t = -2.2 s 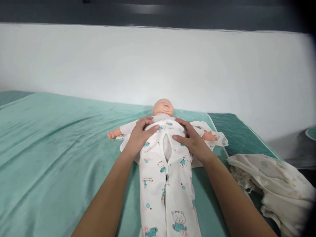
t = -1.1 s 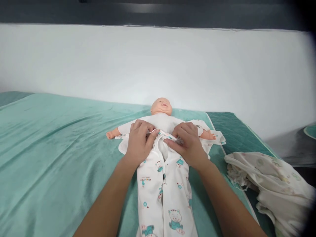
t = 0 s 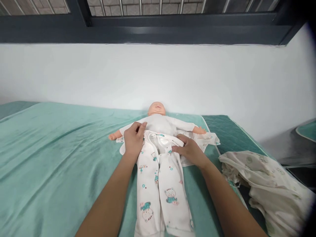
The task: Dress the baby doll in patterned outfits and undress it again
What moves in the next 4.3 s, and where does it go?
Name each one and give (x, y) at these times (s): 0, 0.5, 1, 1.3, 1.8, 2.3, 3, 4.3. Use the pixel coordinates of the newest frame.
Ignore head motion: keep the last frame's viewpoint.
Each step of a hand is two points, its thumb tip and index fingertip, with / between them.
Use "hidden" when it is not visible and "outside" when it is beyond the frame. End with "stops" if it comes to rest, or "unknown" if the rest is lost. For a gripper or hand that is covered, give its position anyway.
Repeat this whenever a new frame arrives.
white baby pants with teal bear print: (160, 178) (164, 172) (165, 177) (166, 177) (165, 184) (166, 185) (170, 219) outside
left hand: (144, 123)/(144, 132) (153, 129)/(151, 129) (151, 130)/(150, 140) (150, 143)/(149, 154) (151, 166)/(149, 161) (158, 199)/(153, 188) (164, 227)/(154, 234) (87, 186)/(89, 168)
right hand: (171, 147)/(177, 147) (175, 139)/(180, 143) (175, 143)/(182, 148) (176, 143)/(178, 145) (181, 178)/(183, 182) (180, 181)/(183, 180) outside outside/(101, 174)

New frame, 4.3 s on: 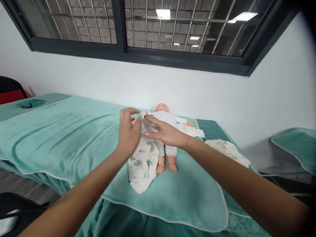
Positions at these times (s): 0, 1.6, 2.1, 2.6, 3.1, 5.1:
baby doll: (165, 121) (119, 119) (120, 117) stops
white baby pants with teal bear print: (143, 159) (139, 150) (141, 160) (169, 158) (189, 167) hidden
white baby shirt with teal print: (187, 131) (187, 131) (169, 136) (186, 153) (185, 174) hidden
left hand: (142, 118)/(142, 114) (108, 118)/(113, 125) (145, 142)/(144, 139) (168, 142)/(172, 142) (191, 184)/(199, 172) unknown
right hand: (147, 131)/(144, 118) (144, 111)/(147, 116) (168, 127)/(167, 128) (190, 152)/(184, 149) (183, 172)/(167, 162) unknown

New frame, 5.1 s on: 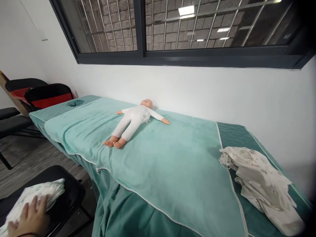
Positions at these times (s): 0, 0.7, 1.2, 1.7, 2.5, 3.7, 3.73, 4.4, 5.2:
cream patterned baby shirt: (230, 159) (230, 159) (230, 159) (238, 156) (198, 133) (199, 145) (198, 146) (189, 148) (196, 137)
cream patterned baby pants: (262, 181) (262, 181) (262, 181) (262, 181) (303, 165) (277, 195) (273, 192) (269, 185) (269, 185)

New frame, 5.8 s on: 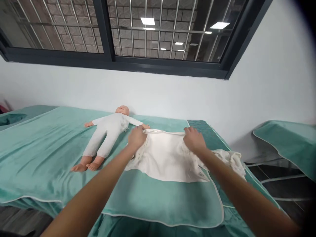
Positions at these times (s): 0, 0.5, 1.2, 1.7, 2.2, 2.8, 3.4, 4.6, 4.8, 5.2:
cream patterned baby shirt: (165, 155) (165, 157) (165, 147) (165, 147) (165, 147) (165, 147) (162, 148) (167, 151) (168, 151) (163, 150)
left hand: (147, 134)/(146, 131) (157, 141)/(154, 135) (160, 134)/(156, 128) (160, 135)/(156, 131) (159, 138)/(154, 133) (155, 145)/(155, 138) (131, 139)/(131, 134) (141, 156)/(144, 154) (158, 162)/(159, 161) (131, 152)/(126, 148)
right hand: (187, 137)/(183, 132) (169, 142)/(174, 136) (168, 134)/(173, 127) (169, 135)/(173, 131) (168, 139)/(173, 134) (169, 140)/(173, 135) (159, 142)/(158, 135) (158, 135)/(157, 132) (162, 137)/(160, 133) (153, 132)/(151, 128)

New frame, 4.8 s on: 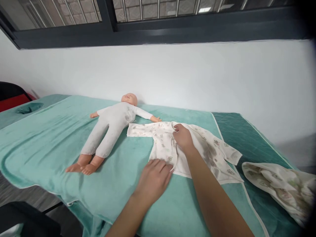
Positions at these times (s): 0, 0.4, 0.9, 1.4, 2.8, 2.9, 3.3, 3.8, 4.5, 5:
left hand: (169, 171)/(171, 170) (132, 156)/(126, 149) (152, 157)/(154, 154) (151, 156)/(153, 153) (203, 130)/(196, 133) (203, 129)/(198, 130) (206, 132)/(194, 123) (210, 141)/(207, 134) (205, 138)/(205, 126) (216, 151)/(225, 145)
right hand: (176, 134)/(173, 128) (163, 128)/(162, 122) (168, 157)/(163, 146) (220, 143)/(216, 145) (224, 143)/(224, 141) (223, 146)/(227, 148) (250, 135)/(250, 133) (238, 145)/(240, 143) (209, 151)/(209, 143) (221, 139)/(220, 139)

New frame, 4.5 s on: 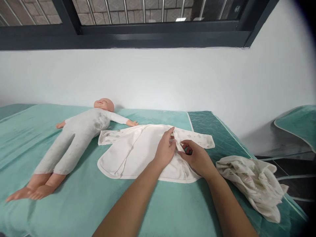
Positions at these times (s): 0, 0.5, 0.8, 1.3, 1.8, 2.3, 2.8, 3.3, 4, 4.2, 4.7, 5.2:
baby doll: (83, 126) (83, 126) (83, 126) (83, 126) (83, 126) (83, 126) (83, 126) (90, 128) (157, 141) (158, 142) (157, 142) (160, 141)
cream patterned baby shirt: (152, 152) (154, 152) (154, 152) (155, 152) (156, 153) (137, 157) (137, 157) (137, 157) (137, 157) (137, 157) (137, 157) (134, 158)
left hand: (176, 140)/(175, 128) (185, 152)/(193, 145) (187, 154)/(193, 156) (178, 139)/(179, 135) (177, 137)/(175, 129) (170, 161)/(171, 151) (59, 138)/(62, 135) (68, 129)/(85, 137) (142, 146)/(148, 141) (140, 145)/(147, 148) (132, 147)/(136, 143) (124, 137)/(126, 136)
right hand: (180, 153)/(180, 145) (189, 140)/(190, 139) (187, 144)/(189, 141) (193, 145)/(195, 141) (203, 144)/(200, 139) (171, 161)/(171, 151) (104, 113)/(112, 110) (99, 110)/(110, 108) (160, 115)/(166, 112) (162, 117)/(167, 110) (125, 135)/(129, 131) (125, 132)/(132, 128)

